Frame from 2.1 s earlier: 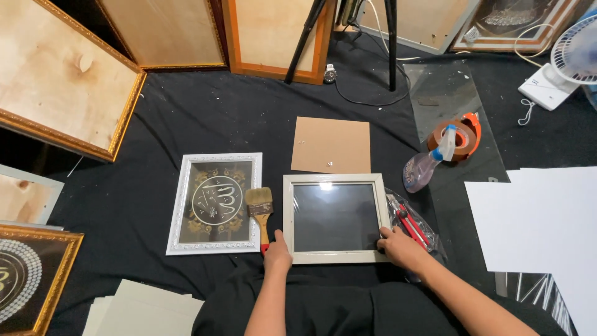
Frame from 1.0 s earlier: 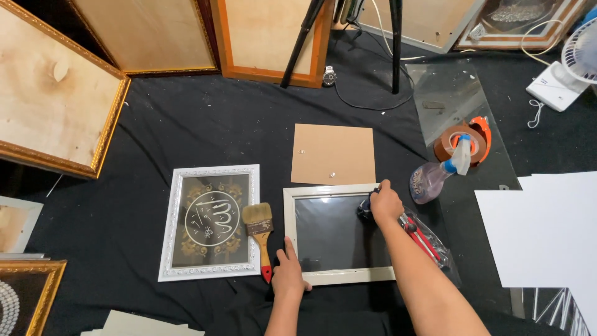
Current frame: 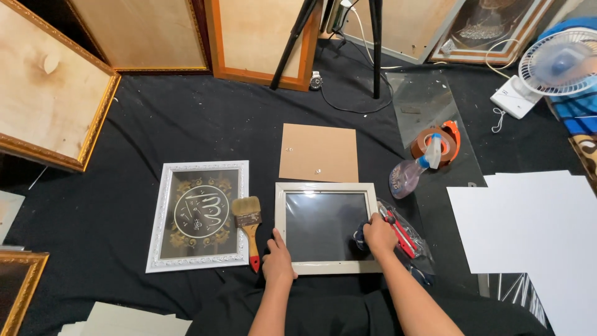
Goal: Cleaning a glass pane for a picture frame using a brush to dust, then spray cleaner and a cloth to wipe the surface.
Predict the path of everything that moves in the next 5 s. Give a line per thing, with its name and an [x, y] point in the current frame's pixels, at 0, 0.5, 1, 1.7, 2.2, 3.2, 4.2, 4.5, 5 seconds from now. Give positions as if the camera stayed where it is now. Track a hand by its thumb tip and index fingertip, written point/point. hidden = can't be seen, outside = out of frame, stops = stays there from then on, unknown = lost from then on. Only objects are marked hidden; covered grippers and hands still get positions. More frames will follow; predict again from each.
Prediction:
dark blue wiping cloth: [360, 238] [364, 262] [360, 213] [351, 206] [335, 209] [299, 209] [292, 213] [294, 229] [294, 245]
left hand: [297, 275]/[272, 230] [297, 275]/[272, 231] [299, 271]/[272, 227] [300, 268]/[269, 231] [300, 269]/[269, 231] [289, 263]/[270, 232] [301, 266]/[273, 230] [293, 263]/[274, 229] [282, 253]/[272, 231]
right hand: [372, 227]/[371, 226] [375, 252]/[379, 253] [367, 208]/[362, 200] [357, 199]/[359, 197] [345, 202]/[342, 200] [311, 202]/[305, 200] [295, 207]/[288, 203] [298, 223]/[290, 220] [299, 243]/[292, 240]

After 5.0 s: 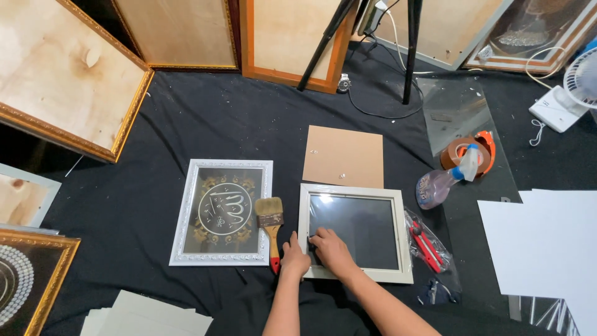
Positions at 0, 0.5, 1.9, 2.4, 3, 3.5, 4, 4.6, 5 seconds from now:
dark blue wiping cloth: [315, 248] [316, 260] [397, 262] [374, 261] [316, 256] [376, 256] [366, 256] [318, 249] [368, 246]
left hand: [302, 256]/[293, 233] [304, 254]/[297, 245] stops
right hand: [321, 246]/[314, 243] [319, 263]/[316, 269] [399, 266]/[392, 267] [381, 259]/[371, 259] [320, 255]/[315, 256] [383, 255]/[376, 248] [373, 247]/[378, 242] [327, 241]/[325, 243] [372, 239]/[372, 231]

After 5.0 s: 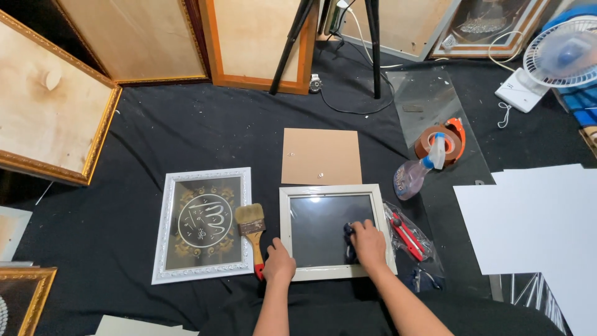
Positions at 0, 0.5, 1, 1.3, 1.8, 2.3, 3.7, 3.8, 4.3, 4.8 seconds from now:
cream picture frame with glass pane: [335, 231] [333, 231] [335, 230] [338, 230] [320, 243] stops
dark blue wiping cloth: [350, 242] [339, 237] [301, 238] [351, 229] [341, 245] [292, 251] [299, 234] [314, 231] [351, 222] [311, 225]
left hand: [286, 260]/[279, 244] [289, 257]/[280, 246] [293, 252]/[278, 245] [296, 249]/[289, 242] [279, 265]/[268, 240] [277, 237]/[275, 241] [272, 230]/[271, 245] stops
right hand: [354, 235]/[353, 226] [343, 228]/[348, 222] [307, 234]/[300, 226] [355, 225]/[351, 215] [346, 236]/[349, 228] [296, 241]/[291, 230] [304, 225]/[298, 214] [317, 224]/[313, 212] [357, 213]/[359, 208] [315, 217]/[315, 209]

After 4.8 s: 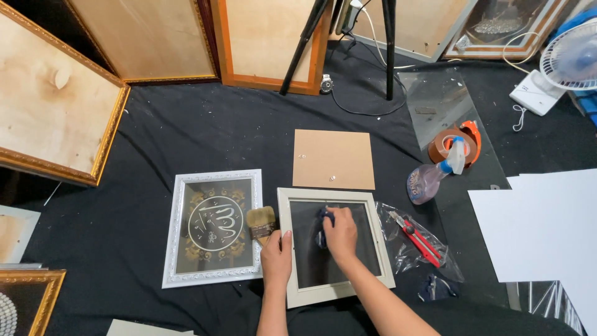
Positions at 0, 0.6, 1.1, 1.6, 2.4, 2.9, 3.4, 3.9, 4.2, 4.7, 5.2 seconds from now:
dark blue wiping cloth: [324, 227] [326, 220] [368, 219] [341, 220] [308, 220] [365, 219] [361, 213] [367, 237] [370, 251] [374, 273] [370, 270]
right hand: [328, 219]/[328, 210] [328, 213]/[324, 203] [373, 211]/[373, 205] [346, 211]/[348, 203] [311, 211]/[306, 200] [370, 209]/[372, 203] [371, 203]/[369, 203] [376, 227]/[376, 227] [379, 240]/[380, 240] [384, 262]/[387, 268] [377, 257]/[382, 260]

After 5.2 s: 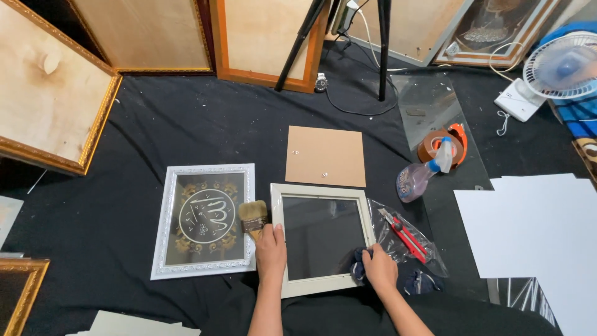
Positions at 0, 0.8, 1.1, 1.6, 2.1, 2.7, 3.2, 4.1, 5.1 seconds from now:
dark blue wiping cloth: [359, 265] [353, 218] [353, 248] [352, 273] [346, 222] [343, 244] [338, 271] [328, 235] [324, 227]
left hand: [277, 226]/[277, 237] [282, 226]/[276, 237] [281, 227]/[277, 235] [285, 232]/[278, 227] [285, 234]/[277, 225] [285, 234]/[277, 227] [285, 232]/[272, 218] stops
right hand: [366, 252]/[370, 256] [355, 211]/[353, 204] [356, 243]/[352, 235] [357, 270]/[352, 266] [353, 214]/[346, 207] [349, 240]/[341, 232] [344, 267]/[335, 263] [336, 229]/[327, 222] [327, 216]/[319, 213]

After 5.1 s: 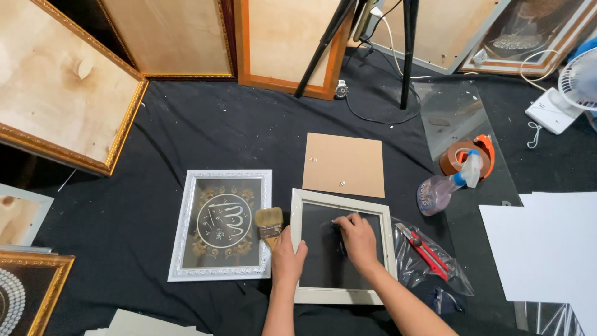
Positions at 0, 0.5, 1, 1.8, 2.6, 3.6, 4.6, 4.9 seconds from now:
dark blue wiping cloth: [340, 238] [334, 240] [325, 285] [324, 219] [314, 268] [315, 255] [314, 215] [310, 214]
right hand: [344, 226]/[337, 223] [340, 229]/[332, 222] [333, 283]/[323, 281] [332, 217]/[323, 211] [323, 267]/[315, 262] [320, 251]/[310, 246] [318, 206]/[310, 203] [314, 209]/[306, 203]

